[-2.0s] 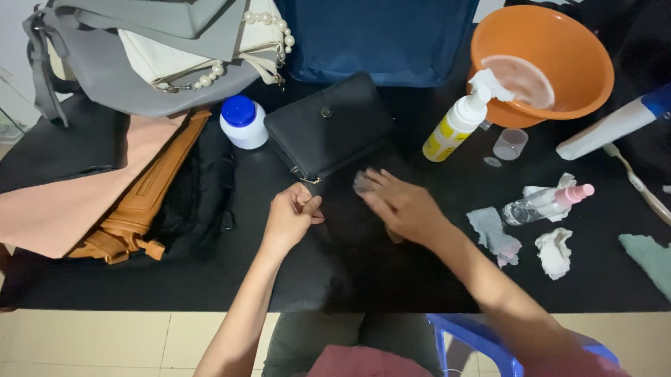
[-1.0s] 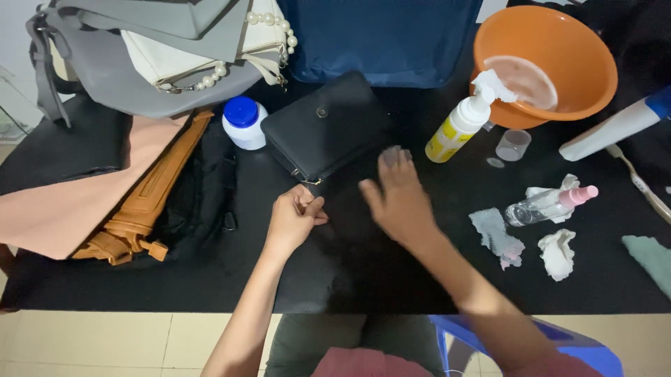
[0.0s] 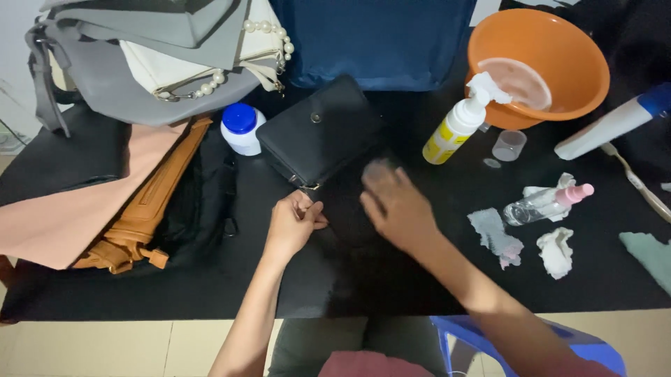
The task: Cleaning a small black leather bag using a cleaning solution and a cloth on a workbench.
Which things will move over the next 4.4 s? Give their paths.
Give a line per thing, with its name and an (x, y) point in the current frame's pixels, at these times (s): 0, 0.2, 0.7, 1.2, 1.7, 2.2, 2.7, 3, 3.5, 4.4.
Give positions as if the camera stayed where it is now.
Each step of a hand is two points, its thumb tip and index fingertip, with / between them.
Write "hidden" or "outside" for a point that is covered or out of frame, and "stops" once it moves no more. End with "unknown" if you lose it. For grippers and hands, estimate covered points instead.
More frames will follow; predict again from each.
small black leather bag: (320, 133) (319, 133) (318, 134) (319, 135) (318, 137) (319, 138) (331, 133) (332, 140) (343, 136) (357, 190)
grey wiping cloth: (377, 172) (380, 161) (450, 208) (446, 214) stops
crumpled white tissue: (555, 252) (555, 252) (555, 252) (560, 256) (559, 237) (567, 244) stops
left hand: (320, 204)/(322, 210) (322, 202)/(321, 210) (319, 204)/(319, 211) (318, 206)/(315, 214) (327, 204)/(312, 217) (314, 201)/(305, 221) (347, 178)/(310, 113) (351, 180)/(317, 106) (342, 187)/(327, 96) (372, 220)/(342, 141)
right hand: (362, 197)/(363, 176) (355, 182)/(366, 163) (465, 198)/(468, 180) (614, 246)/(596, 233) (608, 243)/(588, 238) (453, 246)/(455, 236) (394, 238)/(398, 220) (393, 246)/(399, 231) (435, 240)/(429, 224) (374, 193)/(380, 150)

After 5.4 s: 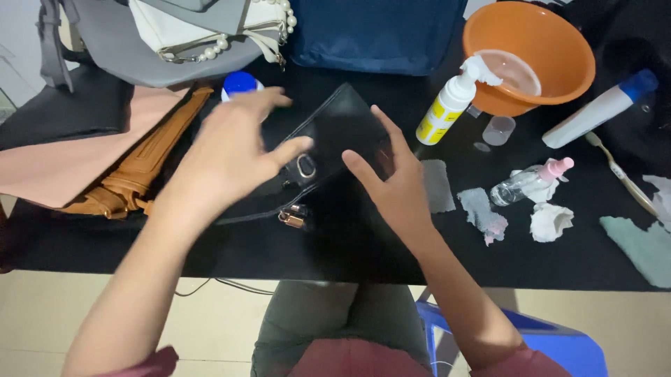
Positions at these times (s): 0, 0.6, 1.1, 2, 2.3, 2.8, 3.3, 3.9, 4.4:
small black leather bag: (330, 141) (335, 139) (331, 141) (341, 156) (347, 164) (346, 155) (347, 154) (337, 148) (338, 141)
left hand: (310, 141)/(290, 99) (287, 183)/(295, 166) (271, 181)/(267, 160) (287, 164)/(289, 168) (306, 194)/(308, 194) (359, 221)/(361, 214) (365, 214)/(348, 211) (371, 178)/(367, 196) (389, 189)/(378, 165)
right hand: (350, 152)/(375, 109) (352, 149)/(383, 113) (388, 152)/(399, 136) (395, 157)/(400, 156) (409, 164)/(407, 157) (409, 162)/(412, 157) (408, 149)/(413, 148) (380, 140)/(397, 107) (358, 139)/(364, 127)

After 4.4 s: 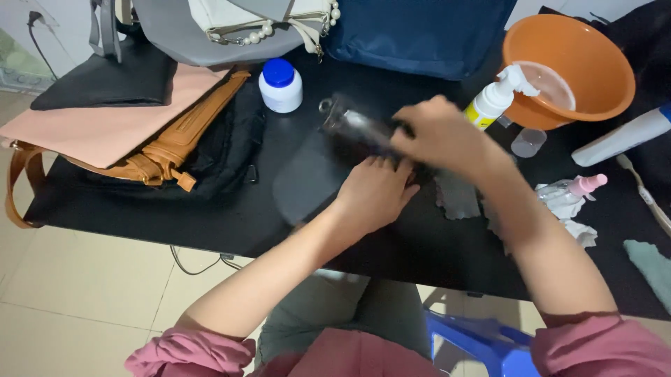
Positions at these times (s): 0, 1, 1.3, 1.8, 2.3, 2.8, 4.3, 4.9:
small black leather bag: (369, 134) (378, 124) (377, 129) (377, 132) (374, 146) (375, 145) (380, 172) (366, 142)
left hand: (414, 187)/(405, 162) (413, 180)/(386, 150) (409, 175)/(379, 146) (391, 158)/(374, 151) (403, 169)/(381, 154) (400, 164)/(383, 157) (400, 195)/(386, 167) (395, 206)/(383, 177)
right hand: (389, 134)/(395, 123) (403, 124)/(405, 115) (402, 132)/(402, 122) (405, 135)/(402, 124) (406, 140)/(402, 126) (411, 128)/(411, 122) (406, 139)/(409, 134) (419, 162)/(426, 149)

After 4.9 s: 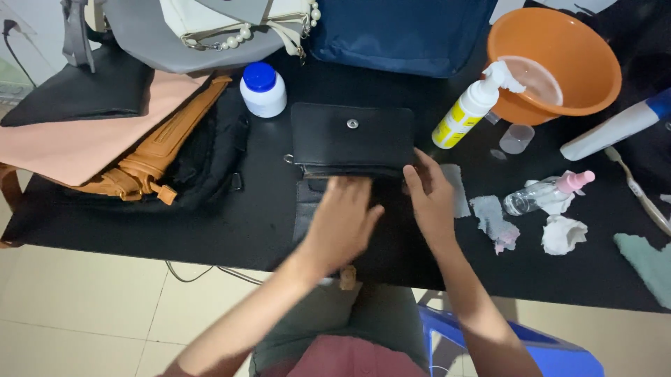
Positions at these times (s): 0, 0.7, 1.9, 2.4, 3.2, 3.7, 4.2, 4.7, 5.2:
small black leather bag: (352, 145) (352, 138) (388, 129) (381, 118) (375, 115) (378, 117) (379, 118) (390, 126) (388, 119)
clear spray bottle with pink nozzle: (546, 194) (546, 194) (507, 193) (446, 225) (475, 151) (503, 138) (524, 151) (550, 178) (551, 178)
left hand: (384, 209)/(372, 179) (380, 181)/(359, 186) (369, 107)/(349, 146) (353, 105)/(340, 152) (359, 110)/(340, 156) (363, 113)/(345, 161) (366, 120)/(329, 157) (383, 139)/(346, 171) (374, 126)/(332, 153)
right hand: (406, 164)/(414, 149) (370, 230)/(361, 212) (520, 192)/(533, 175) (457, 207)/(439, 154) (456, 140)/(478, 110) (487, 115)/(515, 89) (522, 116)/(566, 100) (589, 156)/(576, 145) (568, 202)/(577, 194)

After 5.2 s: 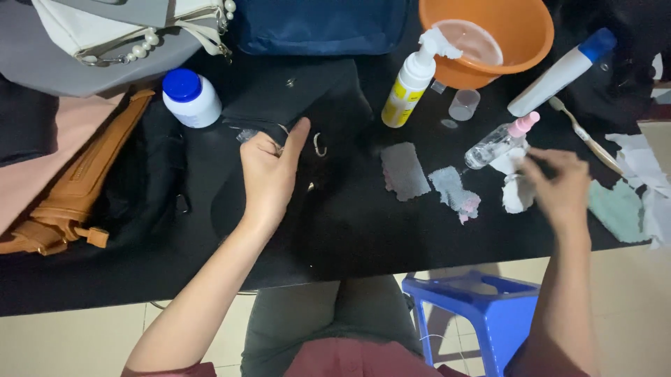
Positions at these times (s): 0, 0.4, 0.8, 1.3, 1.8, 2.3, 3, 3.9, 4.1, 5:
small black leather bag: (318, 113) (313, 108) (320, 85) (312, 68) (308, 72) (302, 68) (299, 71) (302, 73) (303, 74) (293, 69)
crumpled white tissue: (518, 193) (532, 196) (380, 57) (311, 24) outside (305, 9) outside (294, 37) (305, 2) (293, 25)
left hand: (304, 123)/(263, 161) (297, 111)/(259, 144) (282, 55)/(281, 105) (317, 81)/(318, 113) (284, 82)/(297, 123) (276, 75)/(281, 124) (254, 74)/(269, 122) (277, 85)/(290, 130) (264, 79)/(282, 125) (267, 74)/(276, 122)
right hand: (519, 160)/(527, 151) (539, 180)/(531, 180) (387, 47)/(413, 30) (331, 65)/(318, 54) (346, 39)/(348, 45) (335, 53)/(335, 55) (353, 50)/(346, 49) (326, 81)/(302, 79) (352, 57)/(326, 49) (325, 75)/(322, 67)

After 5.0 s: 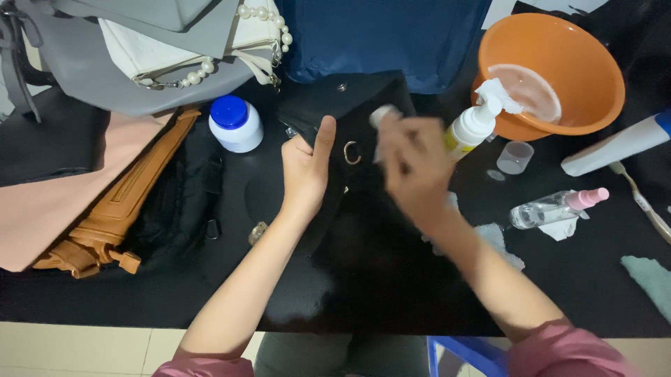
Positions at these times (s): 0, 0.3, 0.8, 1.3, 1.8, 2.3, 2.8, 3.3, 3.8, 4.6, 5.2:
small black leather bag: (349, 117) (354, 122) (357, 122) (353, 120) (349, 116) (352, 119) (359, 130) (363, 133) (366, 138) stops
crumpled white tissue: (384, 117) (419, 96) (420, 95) (382, 131) (351, 147) (352, 146) (392, 149) (424, 134) (427, 114) (400, 123) (419, 118)
left hand: (322, 120)/(323, 169) (329, 121)/(323, 170) (332, 124)/(328, 170) (330, 124)/(327, 169) (329, 123)/(318, 172) (338, 129)/(319, 180) (329, 129)/(317, 184) (334, 135)/(322, 184) (332, 136)/(328, 184) stops
right hand: (383, 131)/(382, 123) (422, 100)/(417, 92) (424, 106)/(417, 95) (383, 146)/(382, 135) (363, 157)/(353, 148) (353, 149)/(348, 149) (389, 154)/(394, 157) (427, 131)/(429, 145) (425, 108)/(424, 114) (412, 124)/(399, 136) (438, 118)/(418, 121)

